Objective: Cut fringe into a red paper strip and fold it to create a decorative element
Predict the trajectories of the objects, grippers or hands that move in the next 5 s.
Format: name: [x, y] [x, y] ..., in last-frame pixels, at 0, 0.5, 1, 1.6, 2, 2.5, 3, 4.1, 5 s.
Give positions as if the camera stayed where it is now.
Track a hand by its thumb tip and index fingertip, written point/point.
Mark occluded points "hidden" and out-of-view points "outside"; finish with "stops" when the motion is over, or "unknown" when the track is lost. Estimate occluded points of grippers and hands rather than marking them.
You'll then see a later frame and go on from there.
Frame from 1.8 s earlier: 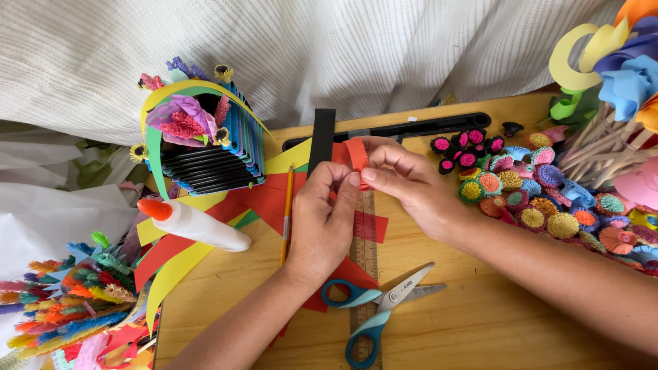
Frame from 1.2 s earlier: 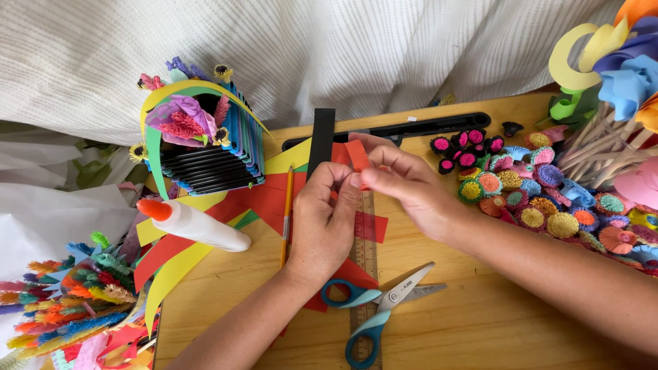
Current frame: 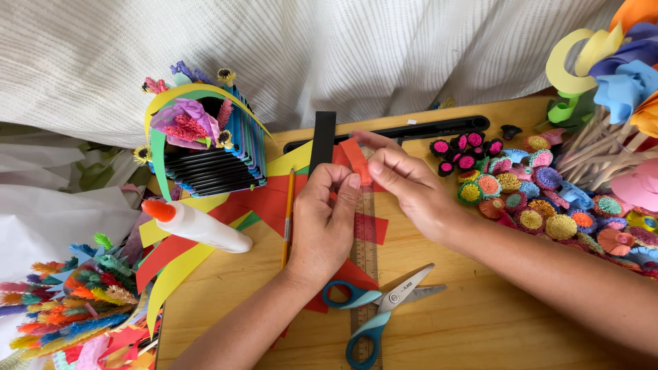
red paper strip: [356, 161] [355, 160] [355, 159] [356, 157] [368, 158] [371, 153] [371, 177] [359, 122] [357, 170]
left hand: [350, 173]/[356, 188] [349, 173]/[356, 186] [350, 173]/[357, 187] [352, 173]/[357, 187] [365, 181]/[366, 191] [356, 178]/[362, 178] [353, 172]/[350, 167] [331, 156]/[302, 141] [362, 175]/[358, 167]
right hand: [372, 163]/[371, 186] [370, 165]/[372, 180] [363, 174]/[368, 188] [367, 171]/[365, 178] [370, 167]/[369, 168] [375, 166]/[378, 165] [395, 145]/[366, 155] [411, 150]/[371, 111] [360, 194]/[350, 183]

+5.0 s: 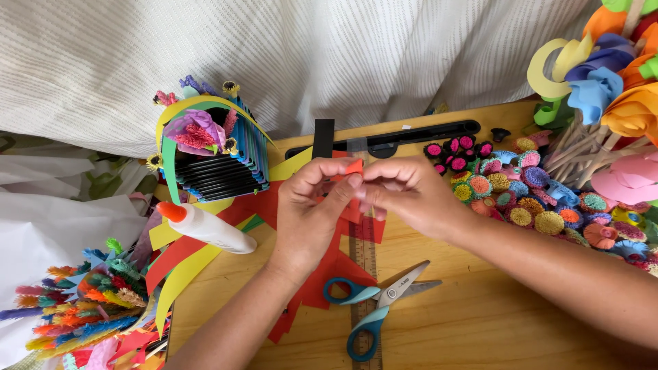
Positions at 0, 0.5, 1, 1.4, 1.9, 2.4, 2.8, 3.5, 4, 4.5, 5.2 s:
left hand: [357, 177]/[354, 170] [358, 188]/[359, 182] [361, 185]/[358, 179] [360, 182]/[356, 181] [363, 184]/[355, 183] [358, 183]/[356, 182] [356, 181]/[356, 179] [355, 183]/[354, 179] [356, 186]/[355, 179] [359, 183]/[358, 176] [360, 187]/[357, 173]
right hand: [356, 196]/[347, 186] [369, 188]/[362, 176] [372, 183]/[365, 178] [371, 187]/[366, 181] [367, 190]/[363, 182] stops

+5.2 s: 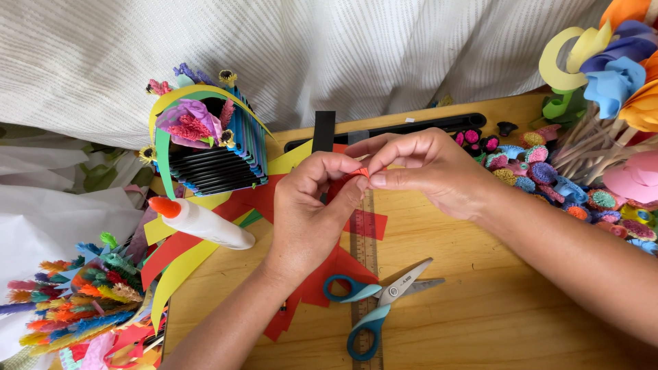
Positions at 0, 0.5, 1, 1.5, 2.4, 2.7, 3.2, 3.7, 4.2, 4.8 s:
left hand: [364, 182]/[362, 167] [365, 181]/[360, 166] [367, 187]/[362, 170] [368, 186]/[361, 171] [360, 178]/[354, 163] [358, 180]/[353, 163] stops

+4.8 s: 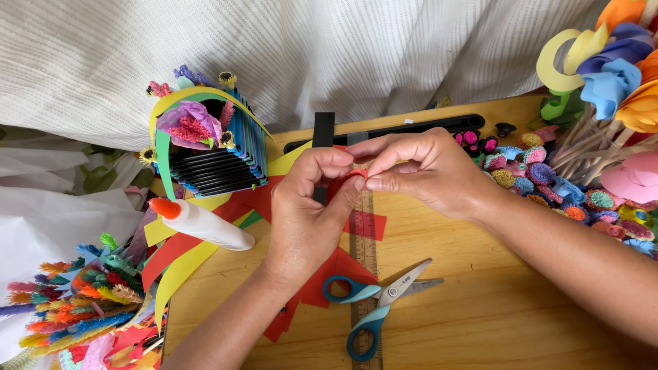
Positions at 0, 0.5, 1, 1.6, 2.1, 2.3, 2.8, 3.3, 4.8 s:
red paper strip: [356, 173] [354, 174] [354, 174] [355, 174] [359, 176] [362, 178] [359, 180] [359, 191] [356, 193]
left hand: [359, 178]/[349, 160] [358, 180]/[346, 159] [361, 183]/[344, 153] [356, 183]/[336, 148] [357, 184]/[339, 147] [356, 183]/[339, 143] [354, 187]/[340, 144] [355, 188]/[343, 144] [353, 184]/[340, 141]
right hand: [361, 186]/[361, 178] [366, 185]/[365, 178] [363, 183]/[363, 177] [368, 179]/[364, 178] [368, 181]/[367, 180] [371, 181]/[371, 183] [367, 193]/[365, 191] stops

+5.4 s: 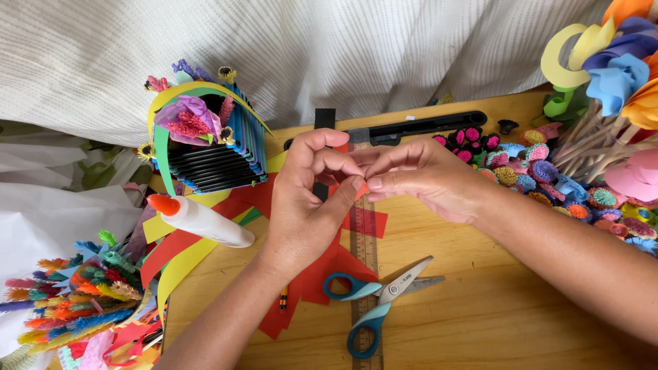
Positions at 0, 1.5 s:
left hand: [361, 180]/[349, 141] [357, 178]/[359, 176]

